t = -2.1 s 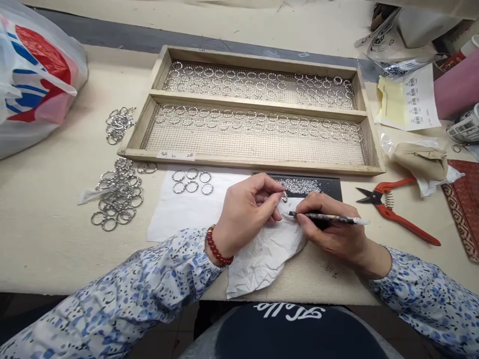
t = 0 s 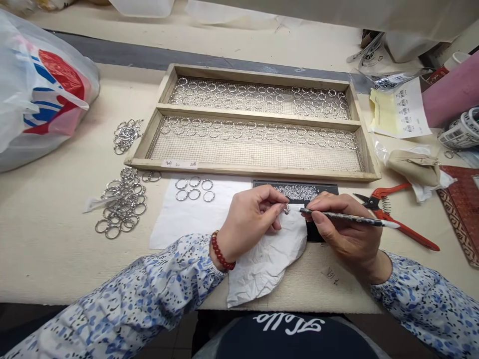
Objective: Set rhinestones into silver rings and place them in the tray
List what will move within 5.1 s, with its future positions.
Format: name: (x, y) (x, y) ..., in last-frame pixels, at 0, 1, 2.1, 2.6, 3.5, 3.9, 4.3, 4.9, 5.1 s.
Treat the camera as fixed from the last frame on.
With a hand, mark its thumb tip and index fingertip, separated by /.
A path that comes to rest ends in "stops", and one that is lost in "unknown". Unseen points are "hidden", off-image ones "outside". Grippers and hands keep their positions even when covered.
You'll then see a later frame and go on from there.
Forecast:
patterned rhinestone picker pen: (350, 217) (349, 217) (348, 214) (348, 204) (359, 220) (352, 222) (352, 221) (353, 202) (351, 203)
right hand: (314, 215)/(312, 212) (313, 215)/(312, 210) (312, 212)/(311, 210) (325, 200)/(322, 202) (320, 215)/(319, 213) (315, 218)/(313, 217) (316, 218)/(313, 218) (327, 199)/(326, 203) (324, 199)/(322, 202)

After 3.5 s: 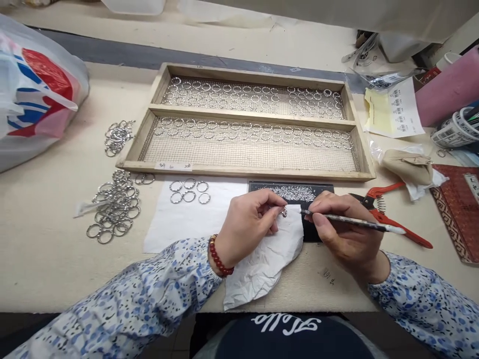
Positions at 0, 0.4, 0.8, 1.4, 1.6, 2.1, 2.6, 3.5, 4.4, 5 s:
patterned rhinestone picker pen: (353, 221) (347, 223) (346, 222) (348, 202) (346, 203) (346, 204) (347, 219) (347, 220) (345, 203) (346, 205)
right hand: (316, 216)/(314, 215) (311, 219)/(308, 219) (311, 219)/(309, 219) (322, 200)/(322, 203) (320, 200)/(318, 203) (320, 200)/(318, 203) (311, 218)/(311, 218) (311, 218)/(309, 220) (318, 200)/(317, 203) (319, 202)/(317, 205)

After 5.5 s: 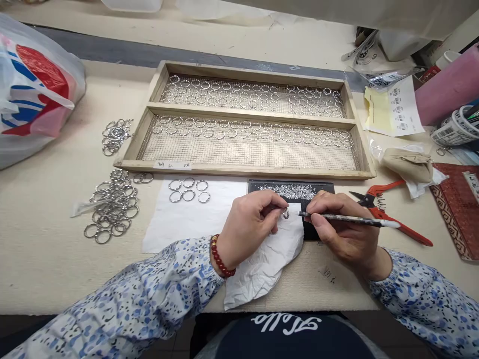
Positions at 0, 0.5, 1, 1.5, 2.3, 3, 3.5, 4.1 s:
patterned rhinestone picker pen: (349, 219) (349, 218) (345, 201) (349, 202) (347, 216) (350, 202) (343, 201) (349, 218)
right hand: (312, 218)/(310, 219) (314, 215)/(312, 217) (317, 197)/(316, 199) (320, 199)/(319, 202) (310, 217)/(310, 217) (320, 200)/(318, 202) (315, 198)/(313, 201) (313, 217)/(312, 219)

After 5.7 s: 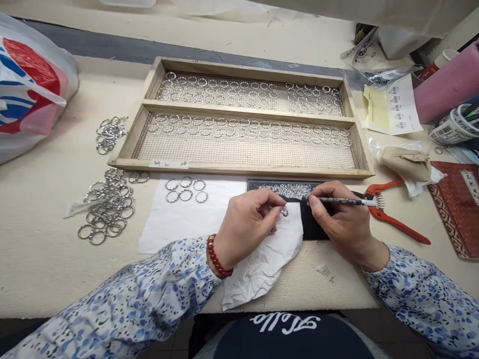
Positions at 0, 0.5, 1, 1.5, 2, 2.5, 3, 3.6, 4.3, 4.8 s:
patterned rhinestone picker pen: (342, 200) (353, 221) (349, 221) (347, 221) (349, 206) (359, 191) (362, 206) (359, 206) (355, 216) (349, 219)
right hand: (313, 197)/(311, 200) (313, 219)/(312, 220) (311, 219)/(309, 219) (311, 219)/(308, 219) (320, 205)/(318, 207) (330, 191)/(331, 198) (336, 202)/(335, 209) (335, 202)/(335, 209) (317, 216)/(317, 217) (313, 218)/(311, 218)

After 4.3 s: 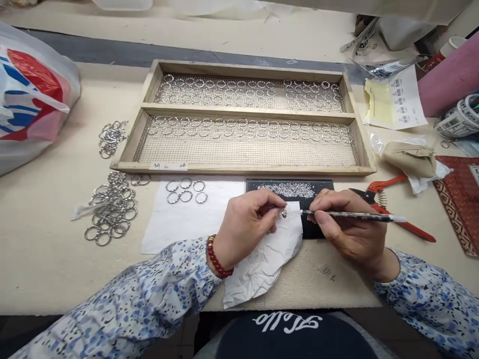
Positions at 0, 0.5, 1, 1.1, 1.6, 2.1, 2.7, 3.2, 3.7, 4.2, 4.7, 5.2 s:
patterned rhinestone picker pen: (353, 215) (348, 218) (347, 219) (347, 219) (347, 218) (353, 197) (352, 200) (346, 213) (346, 213) (359, 198) (352, 197) (356, 208)
right hand: (316, 215)/(315, 216) (312, 218)/(309, 217) (311, 218)/(308, 217) (311, 218)/(308, 218) (312, 216)/(309, 217) (326, 194)/(325, 199) (326, 197)/(324, 202) (311, 214)/(311, 215) (311, 213)/(310, 214) (329, 195)/(326, 200) (327, 193)/(326, 200) (324, 205)/(322, 210)

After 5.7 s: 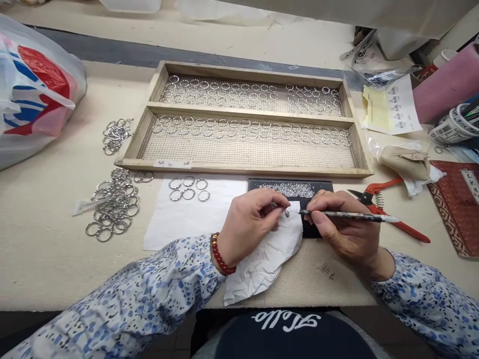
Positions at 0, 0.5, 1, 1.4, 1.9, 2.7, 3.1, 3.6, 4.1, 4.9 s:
patterned rhinestone picker pen: (349, 215) (346, 216) (354, 196) (350, 197) (353, 208) (347, 214) (353, 193) (350, 195) (353, 210) (347, 215)
right hand: (313, 215)/(312, 216) (311, 215)/(309, 215) (326, 194)/(325, 199) (325, 194)/(323, 199) (322, 205)/(322, 208) (313, 214)/(312, 215) (326, 193)/(325, 197) (325, 193)/(324, 200) (321, 207)/(321, 210) (310, 214)/(310, 215)

